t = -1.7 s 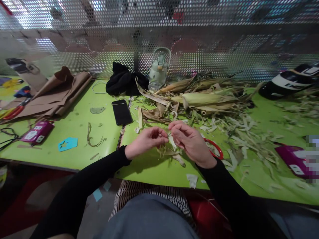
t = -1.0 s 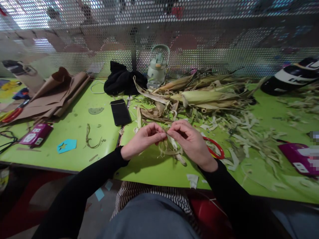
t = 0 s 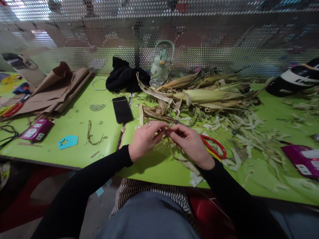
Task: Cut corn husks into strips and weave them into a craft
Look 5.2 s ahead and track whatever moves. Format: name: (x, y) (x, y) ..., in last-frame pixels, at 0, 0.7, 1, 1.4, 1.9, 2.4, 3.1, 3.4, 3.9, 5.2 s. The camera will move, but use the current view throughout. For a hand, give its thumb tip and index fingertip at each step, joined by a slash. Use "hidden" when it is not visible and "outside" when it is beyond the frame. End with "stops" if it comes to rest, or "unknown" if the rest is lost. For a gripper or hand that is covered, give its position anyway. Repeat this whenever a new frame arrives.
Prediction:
pale corn husk strips: (170, 143) (169, 138) (167, 138) (179, 141) (157, 139) (152, 136) (148, 134) (149, 134) (150, 135) (149, 138)
scissors with red and yellow handles: (202, 139) (202, 139) (202, 139) (202, 139) (196, 139) (197, 138) (189, 150) (185, 147) (183, 147) (188, 147)
left hand: (164, 131)/(168, 128) (166, 123)/(160, 127) (162, 119)/(160, 123) (176, 130)/(172, 129) (168, 117)/(164, 119) (163, 120)/(159, 119) (154, 114)/(150, 115) (157, 115)/(152, 116) (159, 117)/(153, 118) (163, 121)/(158, 122)
right hand: (166, 132)/(166, 133) (176, 128)/(175, 133) (174, 128)/(176, 134) (181, 119)/(179, 122) (185, 135)/(187, 134) (208, 149)/(207, 147) (191, 158)/(181, 159) (188, 156)/(179, 157) (185, 154)/(179, 157) (188, 149)/(181, 161)

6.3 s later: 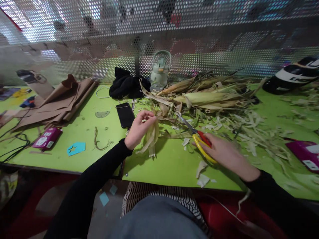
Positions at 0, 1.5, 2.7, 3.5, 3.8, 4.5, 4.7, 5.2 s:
pale corn husk strips: (152, 135) (167, 113) (164, 116) (166, 112) (164, 117) (165, 119) (164, 122) (153, 142)
left hand: (156, 117)/(154, 117) (159, 95)/(152, 97) (170, 93)/(172, 102) (164, 110)/(173, 109) (164, 108)/(171, 111) (172, 106)/(173, 115) (171, 105)/(176, 115) (166, 111)/(166, 120)
right hand: (191, 142)/(201, 143) (180, 136)/(178, 142) (162, 130)/(163, 135) (167, 125)/(171, 125) (166, 126)/(166, 129) (160, 139)/(161, 146) (157, 141)/(158, 148) (209, 146)/(214, 145)

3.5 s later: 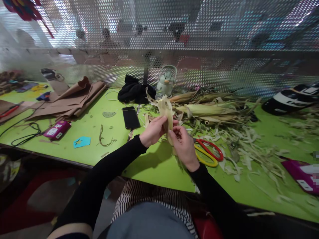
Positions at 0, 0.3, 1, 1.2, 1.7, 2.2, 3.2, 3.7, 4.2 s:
pale corn husk strips: (168, 118) (166, 122) (167, 123) (166, 126) (153, 144) stops
scissors with red and yellow handles: (196, 142) (196, 142) (196, 142) (196, 142) (196, 143) (196, 143) (195, 143) (197, 144) (200, 136)
left hand: (166, 116)/(175, 116) (166, 114)/(173, 117) (174, 112)/(174, 120) (173, 112)/(177, 121) (168, 116)/(167, 125) (164, 116)/(163, 123) (173, 129)/(179, 136) (175, 131)/(181, 137) (170, 123)/(176, 129)
right hand: (168, 129)/(171, 131) (167, 130)/(167, 134) (160, 141)/(160, 149) (157, 143)/(158, 150) (206, 155)/(210, 155) unknown

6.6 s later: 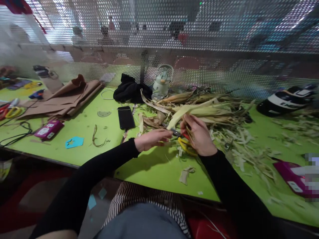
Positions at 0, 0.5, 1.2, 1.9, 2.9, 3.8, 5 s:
pale corn husk strips: (174, 121) (164, 125) (168, 134) (167, 129) stops
left hand: (173, 131)/(172, 133) (167, 126)/(169, 129) (165, 131)/(174, 138) (169, 135)/(170, 138) (166, 134)/(169, 139) (165, 134)/(167, 137) (168, 135)/(172, 136)
right hand: (183, 112)/(180, 122) (167, 127)/(169, 129) (170, 126)/(171, 130) (170, 127)/(171, 128) (166, 133)/(165, 132) (163, 135)/(165, 136) (171, 126)/(174, 124)

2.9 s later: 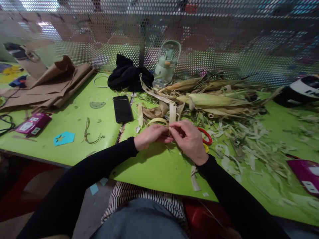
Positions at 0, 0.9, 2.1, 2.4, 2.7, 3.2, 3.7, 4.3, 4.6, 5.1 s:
pale corn husk strips: (169, 122) (168, 123) (171, 123) (161, 117) (172, 126) (174, 132) (167, 130) (170, 130) (169, 130) (168, 126)
left hand: (169, 128)/(173, 135) (168, 128)/(171, 133) (173, 129)/(177, 131) (166, 119)/(170, 121) (172, 127)/(174, 133) (175, 137)/(171, 146) (175, 142)/(175, 143) (169, 128)/(169, 127) (171, 122)/(171, 126) (169, 127)/(173, 125)
right hand: (170, 128)/(169, 127) (167, 131)/(168, 132) (177, 120)/(179, 117) (167, 149)/(165, 143) (176, 124)/(176, 123) (175, 129)/(169, 120) (164, 134)/(165, 130) (173, 127)/(175, 129) stops

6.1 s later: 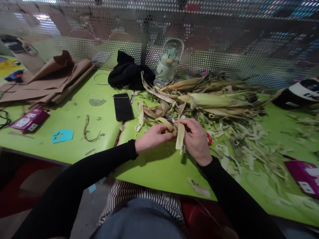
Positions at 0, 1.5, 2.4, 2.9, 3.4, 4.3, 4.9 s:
pale corn husk strips: (177, 129) (174, 124) (163, 124) (164, 125) (171, 126) (168, 134) (169, 134)
left hand: (175, 136)/(180, 136) (175, 130)/(177, 132) (172, 134)/(174, 136) (176, 141)/(176, 143) (175, 128)/(182, 135) (173, 129)/(176, 137) (171, 131)/(177, 135)
right hand: (177, 125)/(173, 123) (172, 125)/(175, 128) (168, 132)/(167, 133) (168, 130)/(168, 124) (174, 129)/(174, 118) (172, 134)/(170, 133) (174, 135)/(171, 132)

